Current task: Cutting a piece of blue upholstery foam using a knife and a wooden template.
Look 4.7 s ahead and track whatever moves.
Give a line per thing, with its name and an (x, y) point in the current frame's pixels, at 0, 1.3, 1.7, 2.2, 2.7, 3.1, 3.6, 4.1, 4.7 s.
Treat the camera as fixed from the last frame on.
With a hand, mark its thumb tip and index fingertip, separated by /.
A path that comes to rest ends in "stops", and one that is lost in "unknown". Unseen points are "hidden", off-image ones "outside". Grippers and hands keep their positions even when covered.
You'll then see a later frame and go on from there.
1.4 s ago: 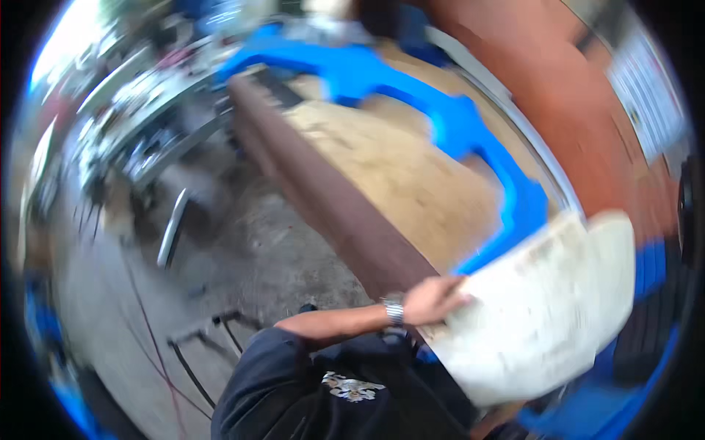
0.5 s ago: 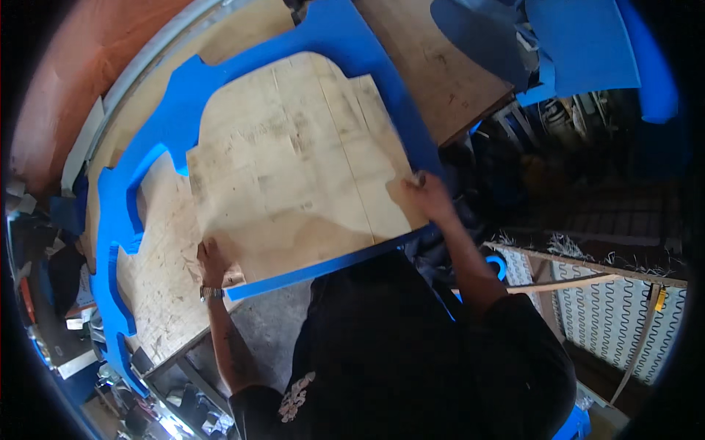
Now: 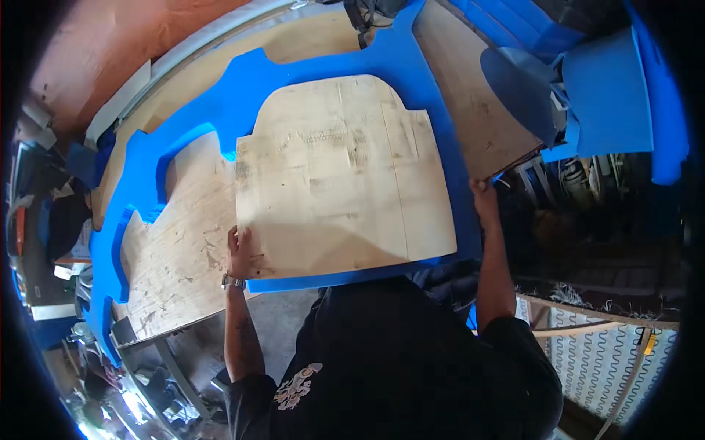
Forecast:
plywood template board: (342, 181) (275, 168) (271, 174) (230, 214) (190, 258) (162, 270) (146, 264) (153, 266) (175, 286)
large blue foam sheet with cutouts: (251, 93) (186, 74) (190, 113) (169, 149) (213, 113) stops
long knife with taped handle: hidden outside (376, 70) (337, 159) (282, 218) (220, 249) (191, 242) (207, 244) (243, 261)
left hand: (245, 232)/(241, 226) (198, 238)/(204, 234) (214, 230)/(198, 222) (188, 253)/(183, 240) (149, 281)/(158, 273) (132, 292)/(135, 281) (116, 285)/(118, 275) (125, 287)/(126, 276) (136, 297)/(135, 284)
right hand: (471, 179)/(472, 179) (334, 12)/(353, 14) (365, 96)/(376, 105) (326, 198)/(341, 195) (279, 245)/(287, 246) (227, 264)/(231, 268) (201, 259)/(205, 261) (214, 263)/(220, 263) (239, 278)/(247, 281)

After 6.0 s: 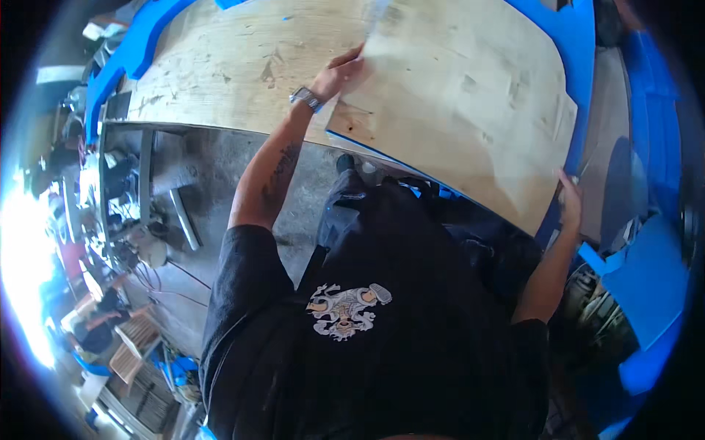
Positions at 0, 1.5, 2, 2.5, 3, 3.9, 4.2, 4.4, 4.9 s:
plywood template board: (463, 93) (427, 54) (413, 58) (474, 109) (521, 130) (562, 117) (556, 116) (546, 119) (543, 114)
long knife with taped handle: (578, 176) (562, 122) (565, 157) (565, 191) (585, 224) (604, 147) (599, 143) (599, 150) (600, 167)
left hand: (360, 60)/(362, 46) (321, 30)/(330, 21) (303, 33)/(310, 25) (502, 120)/(518, 98) (563, 146)/(572, 126) (580, 136)/(585, 119) (575, 135)/(580, 117) (570, 133)/(579, 118) unknown
right hand: (560, 169)/(558, 172) (545, 130)/(538, 139) (528, 123)/(525, 131) (554, 196)/(550, 189) (574, 242)/(580, 235) (598, 160)/(600, 159) (594, 158)/(594, 155) (595, 157)/(592, 159) (546, 282)/(542, 278)

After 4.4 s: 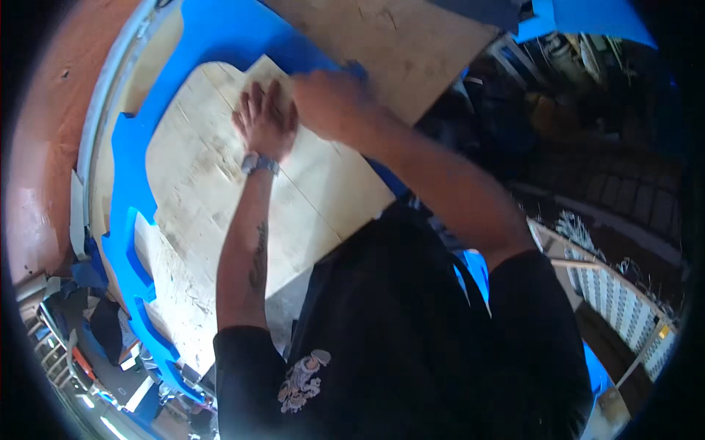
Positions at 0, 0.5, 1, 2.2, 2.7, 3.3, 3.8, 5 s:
plywood template board: (253, 176) (245, 183) (237, 191) (203, 142) (166, 100) (179, 74) (176, 81) (159, 88)
long knife with taped handle: (296, 82) (317, 102) (343, 126) (377, 181) (215, 0) (215, 21) outside (177, 45)
right hand: (302, 105)/(311, 105) (464, 299)/(465, 285) (376, 177)/(379, 152) (415, 233)/(420, 214) outside outside/(215, 3) outside (181, 24)/(177, 22)

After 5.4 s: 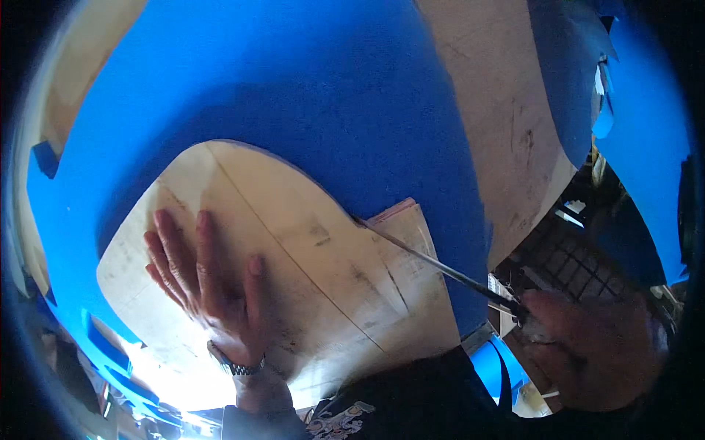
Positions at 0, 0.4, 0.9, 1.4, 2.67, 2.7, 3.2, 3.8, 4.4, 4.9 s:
plywood template board: (259, 275) (257, 290) (255, 309) (204, 312) (170, 413) (170, 411) (140, 372) (139, 360) (150, 365) (143, 363)
long knife with taped handle: (468, 283) (535, 187) (471, 129) hidden hidden hidden (59, 371) (67, 372) (80, 398) (74, 386)
right hand: (528, 344)/(531, 289) (630, 196)/(614, 136) unknown

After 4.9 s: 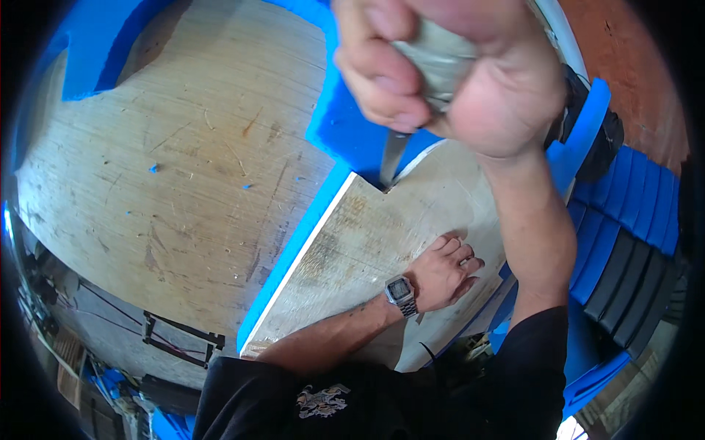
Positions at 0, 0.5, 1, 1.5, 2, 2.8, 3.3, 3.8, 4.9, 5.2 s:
plywood template board: (391, 264) (568, 204) (479, 177) (468, 179) (458, 173) (484, 138) (458, 108) (481, 144) (475, 215) (470, 214)
long knife with taped handle: (399, 132) (489, 70) (487, 148) (486, 159) (482, 150) (517, 110) (526, 94) (538, 134) (549, 207) (547, 220)
left hand: (472, 281)/(480, 265) (486, 274)/(494, 258) (480, 262)/(490, 247) (481, 260)/(490, 245) (476, 262)/(485, 246) (485, 244)/(493, 228) (483, 200)/(492, 184) (501, 200)/(511, 183) (525, 203)/(525, 190) (527, 216)/(527, 203)

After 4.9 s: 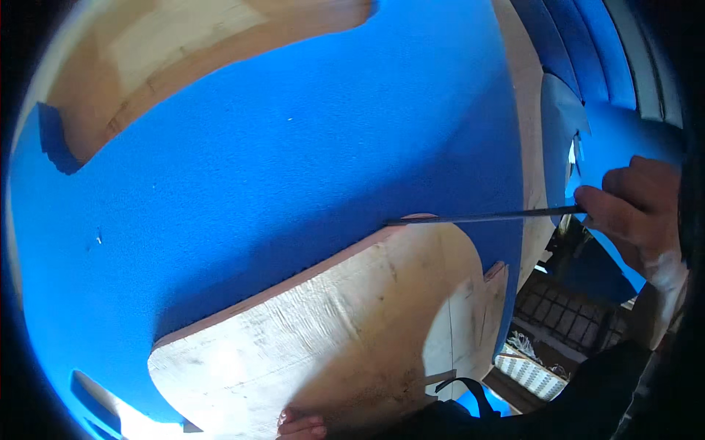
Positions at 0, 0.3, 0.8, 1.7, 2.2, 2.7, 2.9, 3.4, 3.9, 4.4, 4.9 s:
plywood template board: (347, 352) (338, 351) (384, 349) (361, 370) (359, 387) (431, 373) (501, 253) (539, 169) (534, 154) stops
large blue foam sheet with cutouts: (209, 209) (209, 209) (209, 209) (209, 209) (209, 209) (209, 209) (209, 209) (209, 209) (209, 209) (375, 416) (366, 438)
long knife with taped handle: (512, 216) (531, 223) (551, 287) (550, 367) (528, 404) (586, 336) hidden hidden hidden (539, 368) (503, 387)
left hand: (344, 423)/(317, 405) (382, 426)/(357, 412) (467, 395)/(451, 384) outside outside outside (562, 416)/(557, 410) (613, 177)/(609, 162) unknown
right hand: (589, 225)/(582, 201) (593, 236)/(592, 221) (579, 317)/(582, 297) (540, 386)/(540, 370) (510, 414)/(516, 404) (566, 362)/(564, 355) (587, 300)/(585, 295) (575, 244)/(570, 241) (575, 242)/(574, 237) (520, 376)/(524, 364) (485, 397)/(493, 383)

